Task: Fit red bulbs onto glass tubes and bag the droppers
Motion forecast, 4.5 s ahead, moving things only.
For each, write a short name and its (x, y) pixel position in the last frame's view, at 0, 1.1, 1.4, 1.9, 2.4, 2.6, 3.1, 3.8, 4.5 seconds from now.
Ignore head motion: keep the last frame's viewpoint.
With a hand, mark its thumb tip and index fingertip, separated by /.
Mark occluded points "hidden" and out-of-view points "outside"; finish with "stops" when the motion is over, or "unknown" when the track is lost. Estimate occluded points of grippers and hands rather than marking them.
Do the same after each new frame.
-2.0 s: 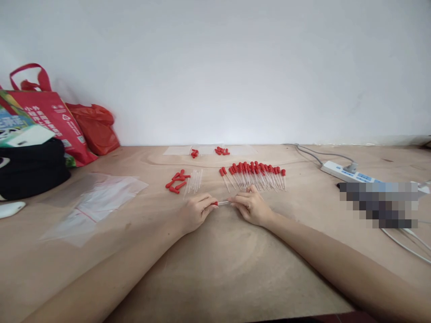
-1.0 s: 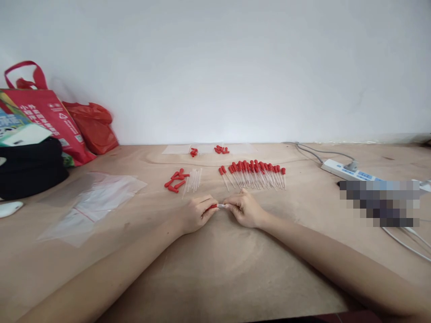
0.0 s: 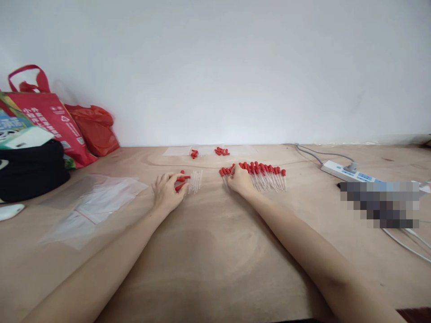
red rubber bulb: hidden (176, 183) (182, 181) (210, 200) (211, 201) (213, 206) (213, 209) (212, 195) (227, 170)
clear glass tube: hidden hidden (203, 184) (231, 194) (223, 201) (224, 204) (224, 208) (223, 199) (231, 179)
left hand: (186, 184)/(185, 178) (180, 184)/(179, 182) (184, 184)/(186, 179) (214, 203)/(214, 202) (215, 202)/(216, 204) (215, 204)/(216, 208) (218, 210)/(216, 211) (209, 199)/(210, 192) (177, 191)/(178, 188)

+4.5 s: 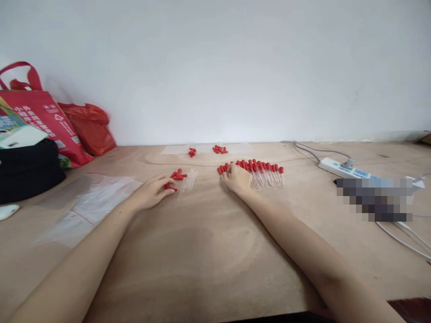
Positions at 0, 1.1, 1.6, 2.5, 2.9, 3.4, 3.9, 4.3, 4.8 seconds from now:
red rubber bulb: (170, 188) (199, 186) (199, 184) (203, 190) (206, 193) (207, 198) (206, 198) (208, 190) (234, 167)
clear glass tube: hidden (209, 181) (216, 180) (222, 191) (219, 194) (218, 198) (218, 198) (221, 190) (236, 176)
left hand: (175, 190)/(176, 187) (201, 189)/(201, 191) (200, 187)/(201, 187) (206, 191)/(207, 190) (209, 194)/(211, 194) (211, 198)/(212, 200) (211, 199)/(212, 200) (203, 193)/(201, 185) (177, 195)/(174, 189)
right hand: (226, 173)/(229, 173) (211, 182)/(215, 178) (215, 182)/(220, 182) (229, 194)/(226, 194) (227, 196)/(223, 197) (225, 198)/(222, 201) (222, 198)/(219, 201) (225, 191)/(224, 194) (236, 174)/(235, 171)

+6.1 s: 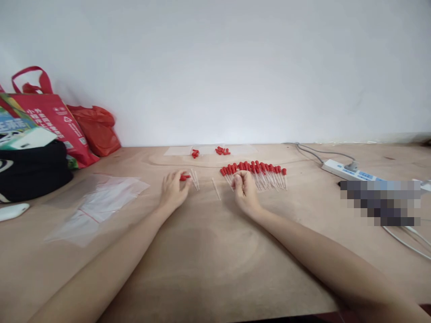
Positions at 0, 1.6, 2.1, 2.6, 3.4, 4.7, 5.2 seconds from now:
red rubber bulb: hidden hidden (186, 179) (184, 181) (209, 200) (210, 201) (240, 162)
clear glass tube: (235, 179) (233, 189) (232, 187) (231, 188) (221, 199) (220, 201) (245, 172)
left hand: (191, 179)/(188, 173) (199, 175)/(200, 173) (190, 179)/(190, 175) (186, 183)/(186, 175) (213, 202)/(213, 201) (215, 202)/(215, 203) (191, 186)/(189, 180)
right hand: (237, 178)/(234, 180) (234, 191)/(232, 190) (237, 192)/(231, 189) (236, 192)/(230, 189) (228, 202)/(221, 200) (224, 204)/(221, 204) (245, 173)/(242, 174)

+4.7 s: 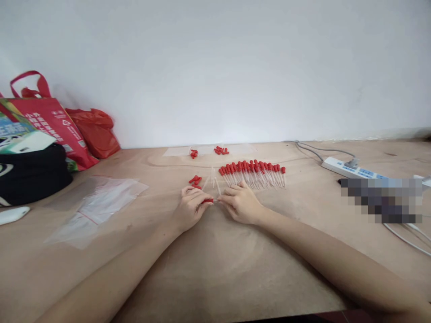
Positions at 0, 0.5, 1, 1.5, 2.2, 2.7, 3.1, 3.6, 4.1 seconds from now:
red rubber bulb: (208, 201) (238, 161) (234, 166) hidden hidden hidden hidden hidden hidden
clear glass tube: (218, 201) (243, 171) (237, 176) hidden hidden hidden hidden hidden hidden
red rubber bulb: (197, 187) (197, 187) (197, 187) (192, 185) (203, 198) (209, 200) (211, 206) (211, 208) (213, 209)
clear glass tube: (218, 188) (218, 188) (218, 188) (216, 186) (228, 193) (221, 201) (222, 205) (221, 207) (221, 208)
left hand: (212, 203)/(213, 203) (189, 187)/(187, 181) (195, 189)/(199, 185) (194, 186)/(195, 185) (208, 200)/(205, 196) (211, 200)/(214, 203) (214, 206)/(215, 209) (215, 210)/(217, 210) (216, 210)/(218, 211)
right hand: (222, 204)/(219, 204) (243, 173)/(241, 174) (232, 173)/(235, 170) (218, 186)/(222, 188) (236, 198)/(228, 195) (229, 203)/(224, 203) (229, 205)/(226, 207) (226, 207)/(224, 210) (222, 207)/(222, 216)

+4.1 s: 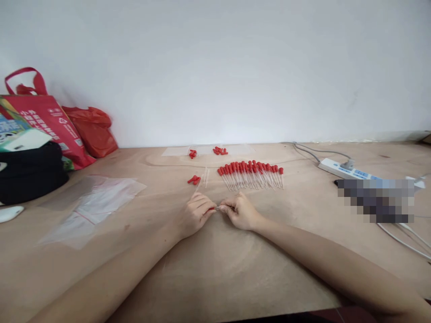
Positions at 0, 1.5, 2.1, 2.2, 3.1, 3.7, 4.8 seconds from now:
red rubber bulb: (211, 209) hidden hidden hidden (214, 174) stops
clear glass tube: (220, 208) hidden hidden hidden (219, 186) stops
red rubber bulb: hidden (190, 179) (185, 178) (185, 178) (207, 194) (210, 196) (211, 204)
clear glass tube: hidden (205, 175) (206, 175) (207, 175) (224, 197) (223, 196) (224, 202)
left hand: (215, 210)/(217, 211) (190, 182)/(196, 177) (186, 181)/(191, 175) (186, 181)/(190, 175) (209, 197)/(214, 193) (212, 198)/(216, 197) (216, 204)/(217, 206)
right hand: (221, 207)/(221, 216) (206, 177)/(211, 180) (204, 178)/(209, 180) (205, 177)/(210, 180) (236, 200)/(232, 201) (234, 200)/(230, 202) (235, 202)/(231, 206)

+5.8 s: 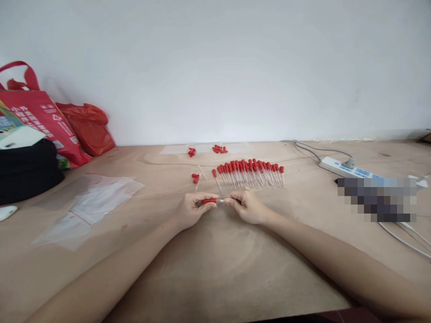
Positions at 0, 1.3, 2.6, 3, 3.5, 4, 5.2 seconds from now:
red rubber bulb: (209, 201) (217, 169) hidden hidden hidden hidden hidden
clear glass tube: (222, 200) (221, 178) hidden hidden hidden hidden hidden
red rubber bulb: (195, 176) (195, 176) (184, 173) (178, 174) (202, 195) (208, 198) (210, 208)
clear glass tube: (202, 172) (202, 172) (204, 170) (222, 203) (221, 202) (219, 198) (220, 207)
left hand: (216, 204)/(219, 199) (189, 180)/(190, 174) (188, 174)/(188, 174) (182, 174)/(183, 171) (204, 196)/(208, 195) (209, 199)/(212, 200) (214, 208)/(215, 210)
right hand: (226, 201)/(226, 209) (219, 176)/(221, 175) (212, 174)/(213, 176) (235, 202)/(240, 203) (227, 202)/(231, 202) (226, 199)/(229, 200) (225, 205)/(226, 212)

